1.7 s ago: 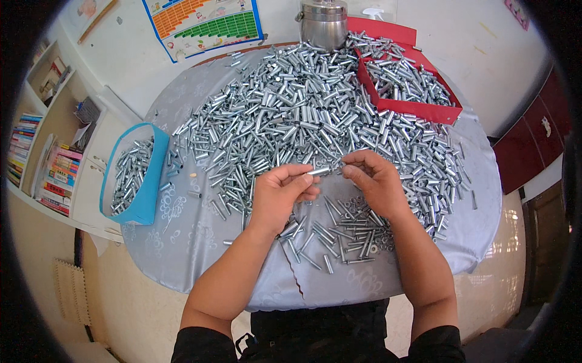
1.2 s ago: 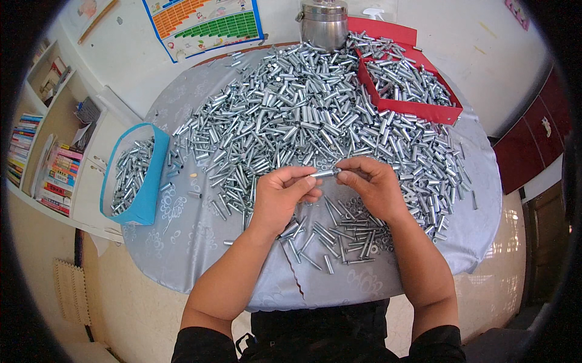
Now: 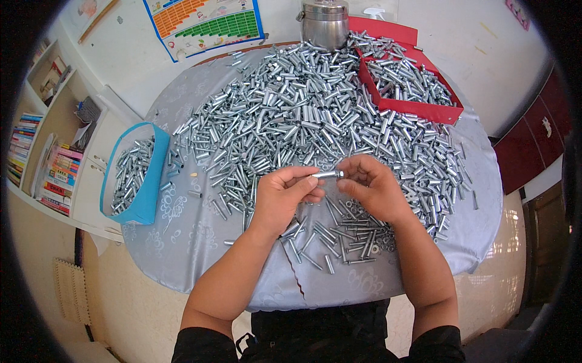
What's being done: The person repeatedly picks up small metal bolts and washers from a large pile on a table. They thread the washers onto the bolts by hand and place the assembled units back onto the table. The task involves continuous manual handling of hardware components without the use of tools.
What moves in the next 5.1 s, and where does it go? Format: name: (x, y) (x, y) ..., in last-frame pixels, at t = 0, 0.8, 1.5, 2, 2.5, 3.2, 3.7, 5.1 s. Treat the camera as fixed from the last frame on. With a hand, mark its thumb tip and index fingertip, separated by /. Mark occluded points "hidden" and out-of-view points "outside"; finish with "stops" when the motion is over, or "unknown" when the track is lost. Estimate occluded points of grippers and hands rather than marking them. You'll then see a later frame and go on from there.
silver sleeved anchor bolt: (326, 174) (326, 175) (326, 175) (338, 192) hidden hidden hidden hidden
silver threaded bolt: hidden hidden hidden hidden hidden hidden (354, 158) (322, 173)
left hand: (313, 179)/(317, 170) (314, 180)/(318, 171) (314, 180)/(319, 172) (292, 165)/(291, 153) (288, 163)/(289, 151) (287, 164)/(289, 152) (295, 166)/(296, 155) (309, 176)/(313, 170)
right hand: (342, 179)/(340, 172) (343, 176)/(341, 172) (342, 180)/(339, 175) (352, 178)/(348, 181) (399, 133)/(387, 134) (351, 175)/(349, 169) (360, 161)/(360, 154) (361, 164)/(357, 158)

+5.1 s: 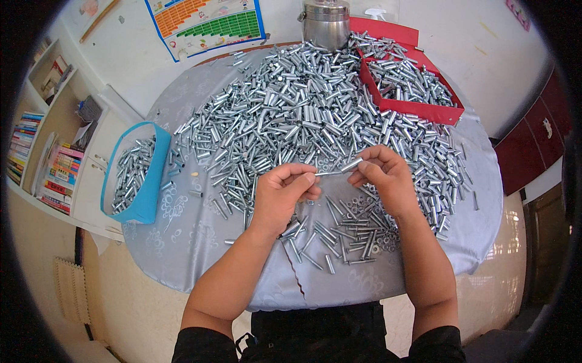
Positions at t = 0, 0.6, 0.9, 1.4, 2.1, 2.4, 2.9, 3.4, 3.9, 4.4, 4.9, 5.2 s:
silver threaded bolt: (323, 173) (321, 172) (321, 176) (323, 179) (316, 169) (319, 171) (320, 172) (323, 173) (325, 174) (326, 174) (301, 158) (304, 159)
silver metal sleeve: (351, 165) (342, 169) (337, 174) (326, 179) (317, 169) (319, 171) (321, 172) (324, 173) (326, 174) (326, 174) (301, 158) (304, 159)
flat metal washer: hidden hidden hidden hidden hidden (356, 201) (356, 178) (347, 170) (341, 173) (336, 172) hidden hidden
right hand: (362, 164)/(358, 158) (351, 176)/(350, 169) (349, 180)/(347, 172) (343, 181)/(345, 185) (364, 199)/(362, 192) (366, 202)/(364, 197) (362, 170)/(362, 171) (356, 169)/(351, 167) (346, 181)/(346, 172) (345, 181)/(342, 171) (354, 175)/(351, 169) (351, 178)/(343, 172)

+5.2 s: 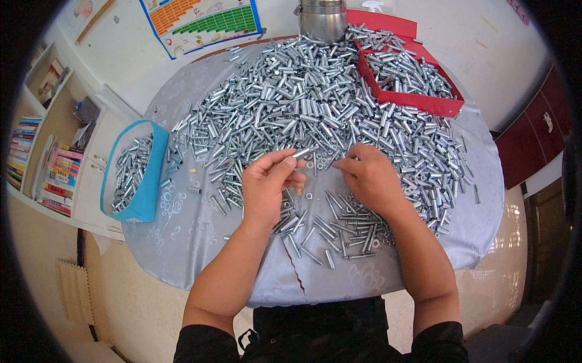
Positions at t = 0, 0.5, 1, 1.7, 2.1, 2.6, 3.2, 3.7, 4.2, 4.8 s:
silver threaded bolt: (302, 153) (304, 153) (305, 154) (309, 158) (310, 157) (309, 158) (311, 160) (321, 166) (325, 168) (320, 164)
silver metal sleeve: (302, 153) (304, 153) (305, 154) (309, 158) (310, 157) (309, 158) (311, 160) (321, 166) (325, 168) (320, 164)
left hand: (289, 160)/(294, 152) (291, 161)/(296, 152) (292, 161)/(297, 153) (297, 164)/(301, 156) (298, 164)/(301, 155) (297, 164)/(301, 155) (300, 166)/(304, 157) (310, 172)/(314, 162) (312, 172)/(317, 164) (307, 170)/(312, 161)
right hand: (350, 172)/(342, 166) (345, 169)/(334, 161) (348, 174)/(341, 168) (344, 177)/(343, 170) (347, 174)/(344, 168) (352, 167)/(351, 161) (344, 162)/(345, 158) (341, 170)/(341, 163) (347, 178)/(345, 170) (357, 177)/(359, 171)

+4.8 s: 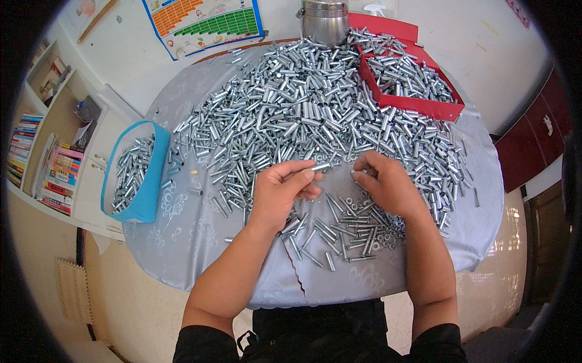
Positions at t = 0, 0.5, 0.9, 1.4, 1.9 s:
small hex nut: (353, 172) (341, 168) (343, 172) stops
right hand: (358, 180)/(360, 174) (345, 176)/(344, 164) (345, 176)/(346, 172) (349, 174)/(350, 178) (345, 172)/(346, 178)

